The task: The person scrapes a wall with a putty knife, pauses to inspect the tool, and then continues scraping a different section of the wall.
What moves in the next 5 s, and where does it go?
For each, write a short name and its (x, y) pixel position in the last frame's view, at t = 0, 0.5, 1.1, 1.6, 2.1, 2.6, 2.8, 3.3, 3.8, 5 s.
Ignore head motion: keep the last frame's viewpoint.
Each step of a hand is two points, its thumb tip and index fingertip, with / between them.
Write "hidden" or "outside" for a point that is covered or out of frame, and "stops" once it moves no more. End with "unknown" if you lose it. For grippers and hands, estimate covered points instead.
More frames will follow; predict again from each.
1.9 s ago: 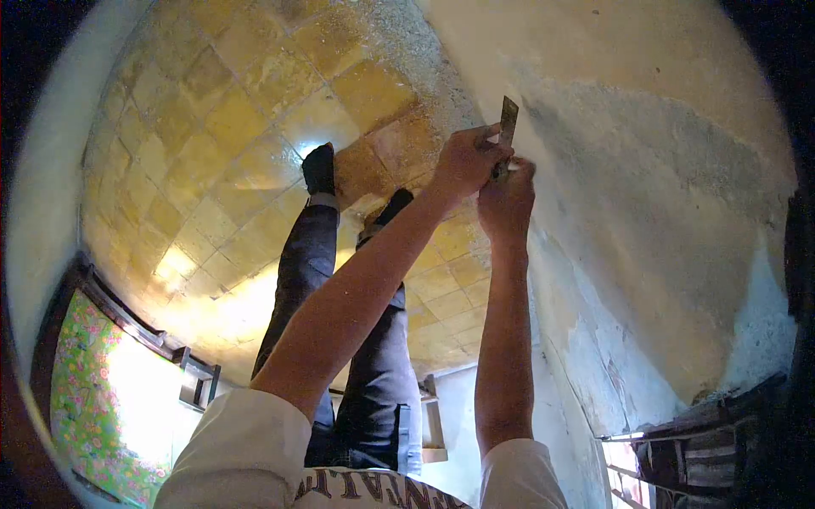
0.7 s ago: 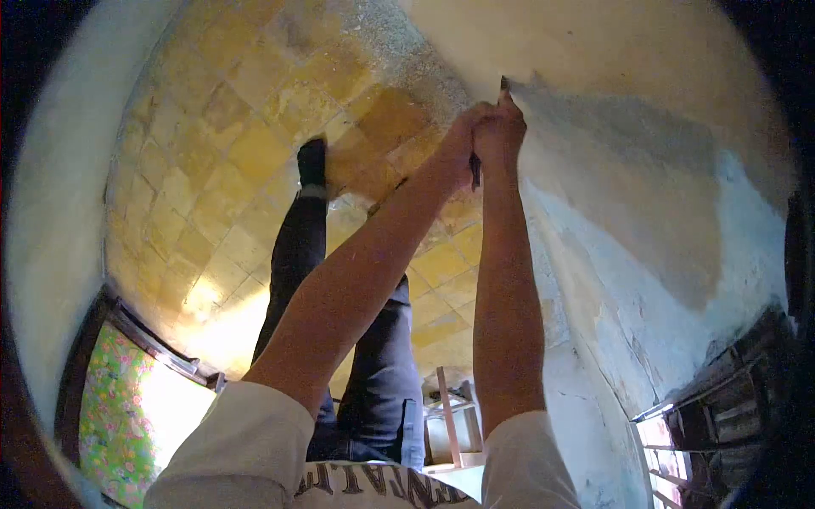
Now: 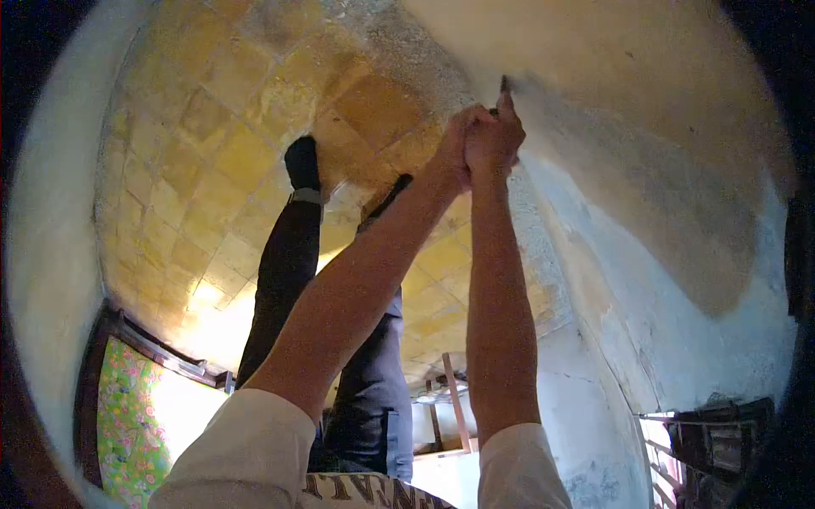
putty knife with black speckled handle: (503, 115) (516, 135) (519, 133) (512, 117) (511, 125) (499, 106) (513, 121) (497, 104) (518, 125) (507, 106)
left hand: (486, 114)/(514, 130) (514, 142)/(525, 149) (528, 181)/(511, 144) (520, 151)/(504, 123) (518, 161)/(502, 127) (507, 143)/(495, 115) (516, 147)/(504, 123) (511, 136)/(494, 110) (517, 149)/(508, 127) (513, 129)/(504, 111)
right hand: (490, 121)/(518, 86) (510, 134)/(522, 108) (507, 149)/(529, 121) (507, 128)/(521, 100) (511, 133)/(520, 106) (500, 119)/(514, 96) (505, 125)/(517, 100) (495, 115)/(508, 90) (504, 122)/(518, 103) (499, 110)/(512, 84)

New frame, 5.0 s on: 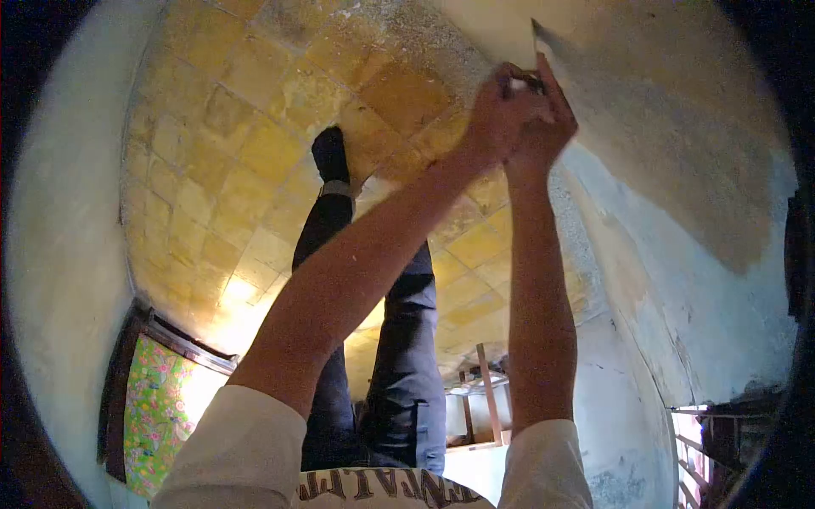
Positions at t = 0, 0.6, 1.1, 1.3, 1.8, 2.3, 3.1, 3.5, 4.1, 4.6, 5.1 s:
putty knife with black speckled handle: (535, 80) (522, 70) (520, 66) (526, 77) (558, 143) (568, 126) (563, 117) (575, 110) (569, 126) (576, 151) (578, 148)
thin brown stick-like tool: hidden hidden hidden (489, 142) (522, 170) (529, 181) hidden hidden hidden (519, 177) hidden
left hand: (543, 103)/(532, 86) (528, 99)/(527, 87) (509, 65)/(521, 71) (530, 89)/(538, 98) (552, 106)/(564, 119) (573, 95)/(575, 115) (574, 89)/(571, 110) (579, 84)/(579, 108) (577, 100)/(577, 125) (551, 95)/(557, 99) (591, 129)/(588, 87)
right hand: (527, 85)/(537, 58) (523, 72)/(526, 52) (508, 58)/(512, 54) (522, 76)/(528, 59) (554, 146)/(570, 119) (549, 148)/(543, 155) (539, 134)/(540, 139) (551, 133)/(551, 136) (554, 149)/(546, 153) (565, 171)/(575, 135) (571, 144)/(580, 109)

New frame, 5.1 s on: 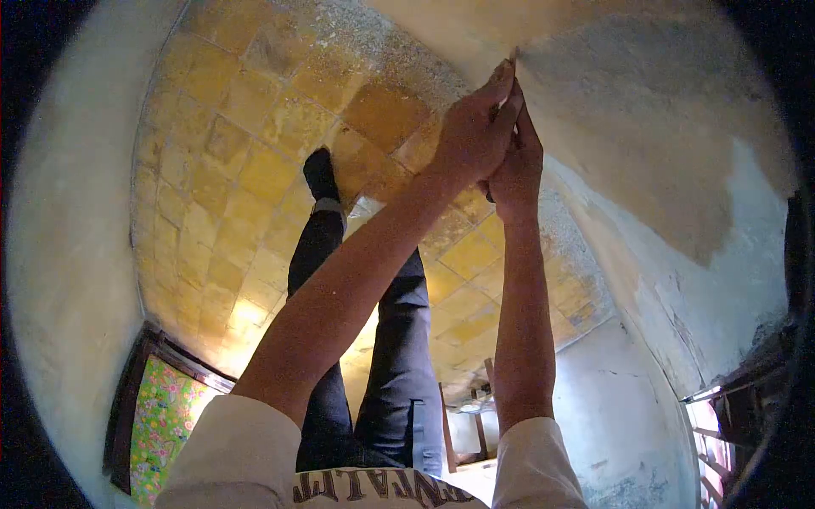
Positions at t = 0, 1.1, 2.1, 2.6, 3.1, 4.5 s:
putty knife with black speckled handle: (508, 121) (487, 95) (488, 101) (467, 79) (467, 84) (502, 115)
left hand: (515, 101)/(507, 64) (493, 92)/(488, 50) (481, 81)/(484, 68) (470, 68)/(471, 49) (466, 63)/(471, 58) (511, 106)/(510, 58)
right hand: (497, 118)/(505, 87) (477, 93)/(485, 69) (468, 90)/(477, 67) (450, 75)/(463, 56) (445, 70)/(456, 50) (498, 110)/(501, 91)

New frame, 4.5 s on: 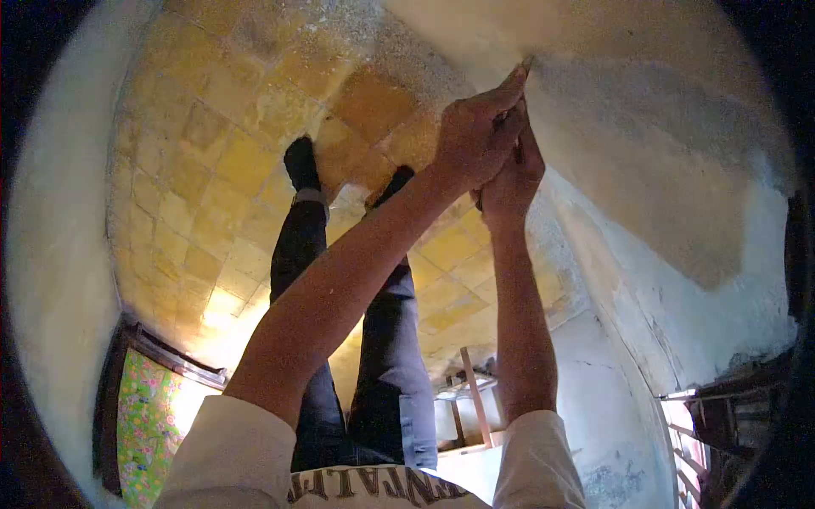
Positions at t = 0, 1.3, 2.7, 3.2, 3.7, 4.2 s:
putty knife with black speckled handle: (512, 127) (512, 108) (509, 119) (687, 293) (687, 278) (700, 296)
left hand: (522, 120)/(527, 70) (518, 112)/(522, 75) (535, 128)/(532, 72) (713, 256)/(718, 124) (715, 271)/(731, 134) (732, 230)/(730, 106)
right hand: (509, 123)/(511, 101) (490, 108)/(489, 111) (483, 145)/(477, 141) (691, 353)/(691, 226) (694, 334)/(689, 230) (705, 329)/(708, 221)

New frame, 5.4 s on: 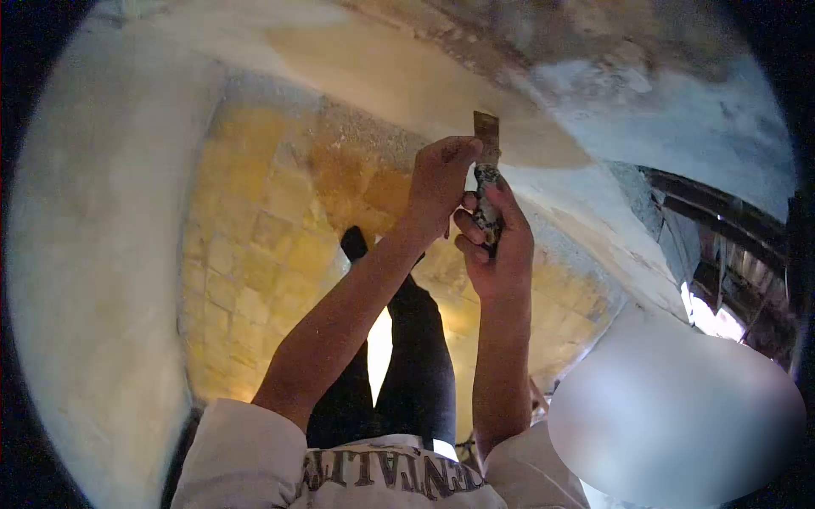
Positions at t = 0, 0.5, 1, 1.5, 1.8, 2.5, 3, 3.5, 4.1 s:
putty knife with black speckled handle: (486, 176) (479, 179) (464, 156) (470, 161) (477, 153) (464, 138) (474, 144) (467, 147) (435, 180)
thin brown stick-like tool: (448, 221) (434, 205) (416, 186) hidden hidden hidden hidden hidden (359, 218)
left hand: (479, 145)/(483, 147) (464, 138)/(457, 140) (480, 159)/(456, 157) (489, 160)/(479, 160) (511, 149)/(489, 151) (524, 137)/(511, 142) (526, 137)/(509, 141) (522, 139)/(508, 144) (434, 195)/(404, 203)
right hand: (497, 187)/(486, 175) (482, 164)/(474, 148) (488, 145)/(491, 133) (497, 144)/(507, 128) (505, 140)/(517, 124) (493, 120)/(487, 114) (508, 128)/(498, 126) (494, 127)/(483, 122) (457, 163)/(452, 152)

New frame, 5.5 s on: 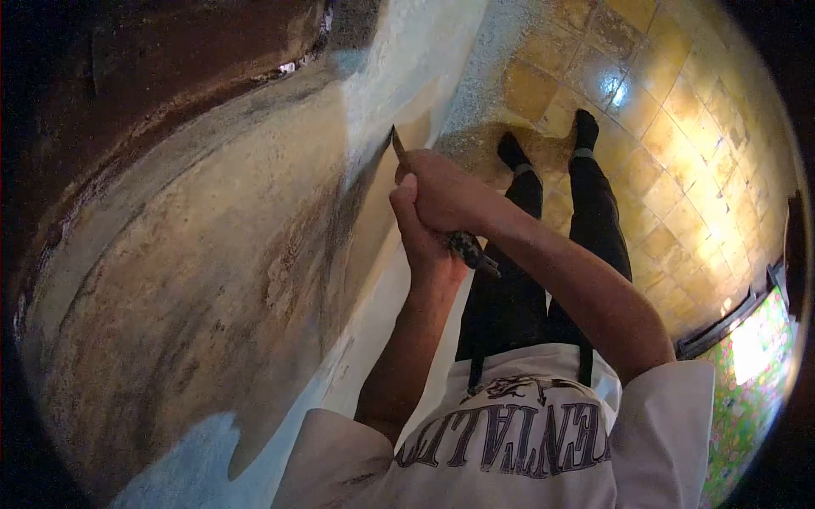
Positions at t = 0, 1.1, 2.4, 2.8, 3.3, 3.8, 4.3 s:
putty knife with black speckled handle: (427, 197) (436, 191) (439, 185) (426, 206) (421, 220) (420, 212) (417, 214)
thin brown stick-like tool: (481, 263) (498, 256) (450, 276) (457, 290) (453, 304) stops
left hand: (395, 184)/(433, 169) (408, 177)/(438, 161) (436, 199)/(457, 203) (427, 220)/(444, 222) (414, 236)/(430, 237) (417, 230)/(430, 233) (411, 231)/(426, 229)
right hand: (405, 202)/(404, 190) (411, 193)/(417, 189) (416, 170)/(417, 151) (410, 178)/(412, 135) (399, 173)/(398, 144) (404, 171)/(401, 148) (396, 172)/(400, 144)

